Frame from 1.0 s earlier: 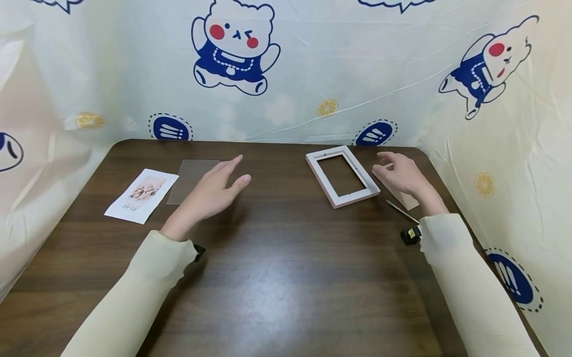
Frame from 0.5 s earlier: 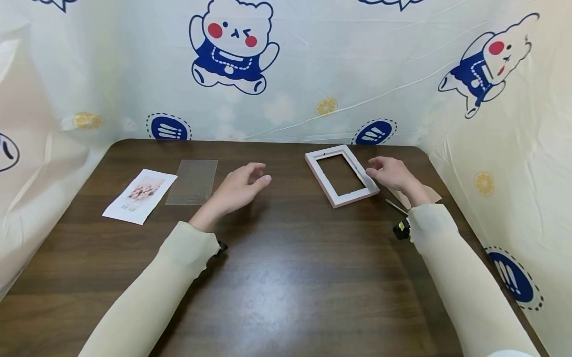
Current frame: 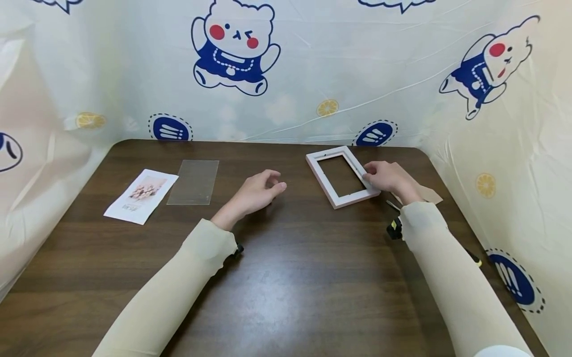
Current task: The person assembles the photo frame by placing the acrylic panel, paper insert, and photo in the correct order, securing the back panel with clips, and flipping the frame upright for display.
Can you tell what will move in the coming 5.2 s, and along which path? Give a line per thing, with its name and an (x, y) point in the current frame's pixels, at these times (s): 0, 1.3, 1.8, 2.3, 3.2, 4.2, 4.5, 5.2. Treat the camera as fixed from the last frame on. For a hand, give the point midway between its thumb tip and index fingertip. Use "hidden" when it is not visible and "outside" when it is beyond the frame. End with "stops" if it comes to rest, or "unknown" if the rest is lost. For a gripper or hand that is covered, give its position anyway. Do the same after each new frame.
white picture frame: (343, 177) (328, 182) (318, 184) (309, 187) (298, 193) (287, 205) (286, 206) (282, 208)
left hand: (274, 179) (278, 185) (277, 187) (277, 189) (264, 194) (252, 202) (252, 203) (248, 206)
right hand: (357, 172) (342, 177) (334, 180) (325, 182) (314, 194) (301, 212) stops

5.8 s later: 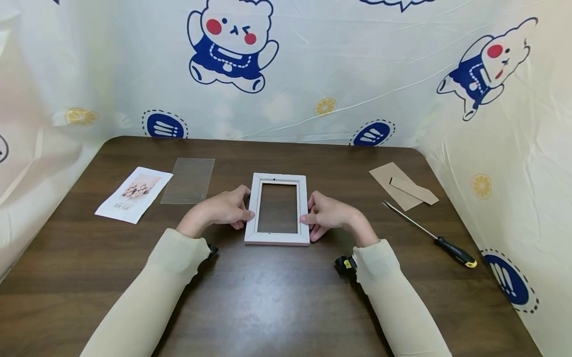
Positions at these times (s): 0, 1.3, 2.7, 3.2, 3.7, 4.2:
clear acrylic panel: (189, 180) (191, 180) (196, 185) (198, 187) (203, 188) (204, 188)
left hand: (243, 205) (185, 189) (193, 204) (198, 202) (198, 195) (199, 194)

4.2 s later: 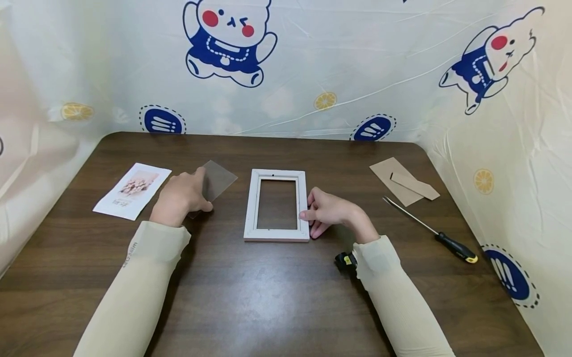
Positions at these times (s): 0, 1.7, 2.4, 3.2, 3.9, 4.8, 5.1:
clear acrylic panel: (202, 184) (209, 186) (225, 170) (272, 193) (277, 200) stops
left hand: (197, 190) (187, 184) (201, 168) (247, 194) (254, 201) (258, 193) (260, 196)

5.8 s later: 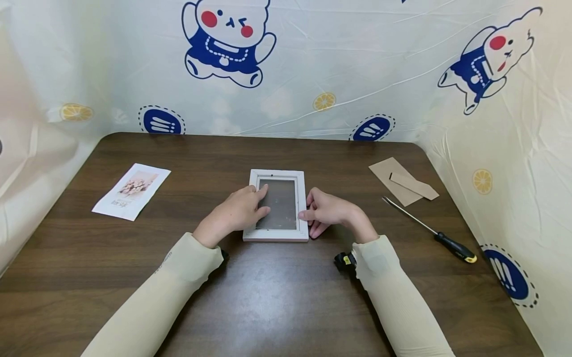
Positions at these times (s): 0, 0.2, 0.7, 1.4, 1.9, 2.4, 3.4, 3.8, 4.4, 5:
printed paper photo: (132, 190) (132, 190) (132, 190) (132, 190) (132, 190) (132, 190) (145, 188) (155, 187) (162, 169) (165, 175)
left hand: (259, 197) (259, 197) (258, 201) (244, 178) (184, 160) (138, 172) (136, 191) (144, 190) (146, 170) (145, 166)

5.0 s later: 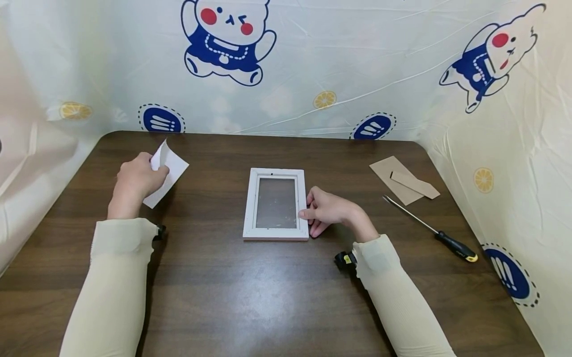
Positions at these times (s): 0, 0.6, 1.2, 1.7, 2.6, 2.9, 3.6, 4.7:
printed paper photo: (164, 174) (176, 160) (224, 160) (262, 180) (272, 195) (271, 197) (273, 201) (275, 201)
left hand: (144, 164) (154, 160) (207, 161) (242, 180) (253, 188) (251, 185) (259, 196) (260, 198)

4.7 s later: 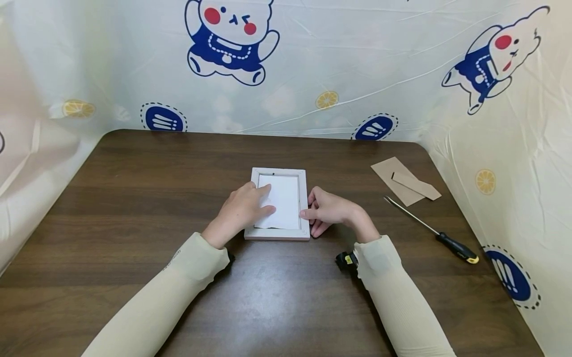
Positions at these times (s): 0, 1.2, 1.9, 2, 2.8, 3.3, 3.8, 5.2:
left hand: (262, 197) (262, 197) (242, 187) (238, 188) (239, 202) stops
right hand: (296, 211) (295, 211) (296, 211) (297, 210) (331, 178) (387, 163) (400, 180) (409, 171)

